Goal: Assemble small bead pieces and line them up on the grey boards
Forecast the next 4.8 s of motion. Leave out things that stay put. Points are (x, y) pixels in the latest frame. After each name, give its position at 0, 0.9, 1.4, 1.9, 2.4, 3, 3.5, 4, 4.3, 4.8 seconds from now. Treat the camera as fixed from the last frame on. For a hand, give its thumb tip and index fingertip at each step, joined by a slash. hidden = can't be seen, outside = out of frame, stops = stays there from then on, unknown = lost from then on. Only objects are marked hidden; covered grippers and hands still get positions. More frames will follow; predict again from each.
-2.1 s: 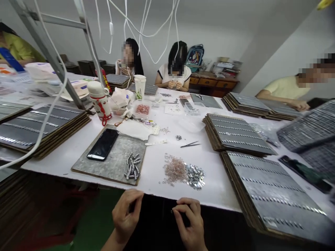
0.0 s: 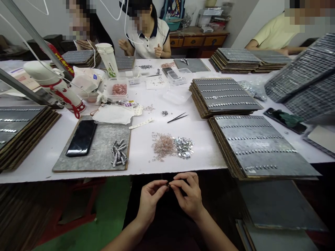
small silver bead piece: (168, 184) (167, 183) (164, 182) (166, 182) (166, 182) (166, 186) (167, 185) (169, 185) (177, 186) (297, 165)
right hand: (175, 184)/(171, 185) (171, 184)/(168, 186) (183, 171)/(181, 165) (184, 170)/(181, 167) (185, 173)/(186, 172) (166, 186)/(169, 189) (166, 186)/(171, 188) (168, 187)/(171, 187) (183, 184)/(181, 185) (302, 165)/(294, 167)

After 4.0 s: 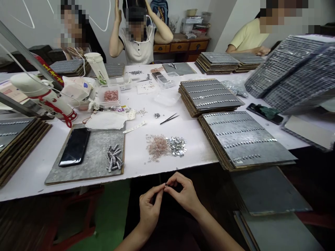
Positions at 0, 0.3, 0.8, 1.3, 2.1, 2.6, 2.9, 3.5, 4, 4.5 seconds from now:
small silver bead piece: (166, 184) (173, 184) (277, 153) (266, 152) hidden hidden hidden hidden hidden hidden
small silver bead piece: hidden hidden hidden hidden hidden hidden (153, 172) (169, 181) (160, 188) (162, 182)
right hand: (165, 186)/(168, 185) (179, 181)/(177, 182) (280, 152)/(275, 154) (274, 153)/(267, 152) (179, 156)/(178, 150) (169, 171)/(175, 153) (156, 185)/(154, 171) (172, 179)/(169, 181) (165, 184)/(164, 186) (165, 181)/(166, 181)

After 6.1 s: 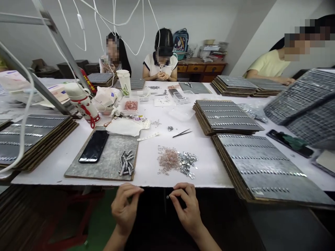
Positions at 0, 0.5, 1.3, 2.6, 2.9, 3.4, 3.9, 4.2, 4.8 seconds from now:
small silver bead piece: (167, 197) (172, 202) (171, 200) (172, 200) (171, 202) (170, 208) (173, 216) (172, 219) (298, 191)
left hand: (141, 190)/(141, 192) (169, 199)/(171, 199) (170, 199)/(169, 197) (172, 202)/(170, 196) (170, 203)/(169, 198) (169, 209)/(169, 203) (170, 222)/(174, 217) (169, 223)/(171, 213) (152, 190)/(154, 183)
right hand: (174, 194)/(172, 197) (179, 200)/(176, 202) (177, 201)/(174, 203) (192, 186)/(189, 184) (195, 180)/(194, 179) (172, 210)/(174, 214) (172, 217)/(176, 219) (177, 219)/(177, 220) (306, 191)/(297, 192)

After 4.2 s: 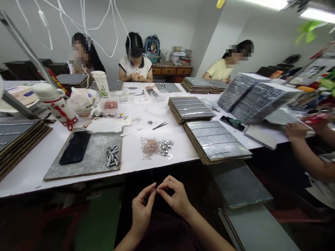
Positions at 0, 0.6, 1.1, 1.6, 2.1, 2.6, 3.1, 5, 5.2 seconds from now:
small silver bead piece: (157, 188) (234, 151) hidden hidden hidden hidden hidden hidden hidden
left hand: (154, 192)/(156, 185) (139, 173)/(139, 166) (137, 173)/(139, 169) (139, 172)/(139, 165) (143, 172)/(141, 163) (141, 172)/(143, 170) (152, 177)/(153, 182) (108, 167)/(111, 165) (108, 167)/(110, 164)
right hand: (160, 187)/(160, 188) (236, 149)/(234, 152) (238, 148)/(235, 149) (147, 171)/(144, 161) (147, 173)/(144, 165) (150, 172)/(148, 163) (157, 175)/(155, 176) unknown

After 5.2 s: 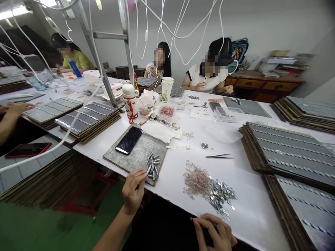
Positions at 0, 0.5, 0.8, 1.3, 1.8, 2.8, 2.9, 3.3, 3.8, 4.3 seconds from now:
small silver bead piece: (191, 219) (191, 219) (191, 219) (190, 219) (193, 221) (190, 231) (190, 230) (190, 228) (188, 224) (190, 230)
left hand: (145, 177)/(148, 176) (148, 178)/(149, 178) (147, 179)/(147, 175) (145, 179)/(148, 180) (155, 199)/(155, 197) (189, 225)/(192, 225) (190, 226)/(192, 225) (189, 227)/(189, 225) (186, 223)/(186, 220) (189, 231)/(189, 223)
right hand: (196, 221)/(197, 220) (196, 222)/(196, 220) (196, 221)/(196, 219) (197, 221)/(196, 220) (201, 224)/(197, 224) (200, 235)/(195, 235) (198, 234)/(194, 235) (195, 231)/(192, 232) (221, 231)/(221, 224) (215, 233)/(214, 234)

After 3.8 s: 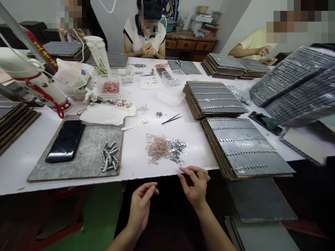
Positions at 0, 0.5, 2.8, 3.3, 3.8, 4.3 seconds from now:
small silver bead piece: (157, 185) (160, 188) (272, 165) hidden hidden hidden
left hand: (155, 186)/(156, 183) (159, 189)/(158, 183) (141, 173)/(143, 169) (148, 175)/(147, 163) (142, 179)/(147, 178) (153, 190)/(156, 191)
right hand: (180, 174)/(179, 170) (177, 178)/(176, 180) (279, 164)/(272, 165) (231, 163)/(234, 158) (154, 183)/(151, 172) (162, 187)/(159, 185)

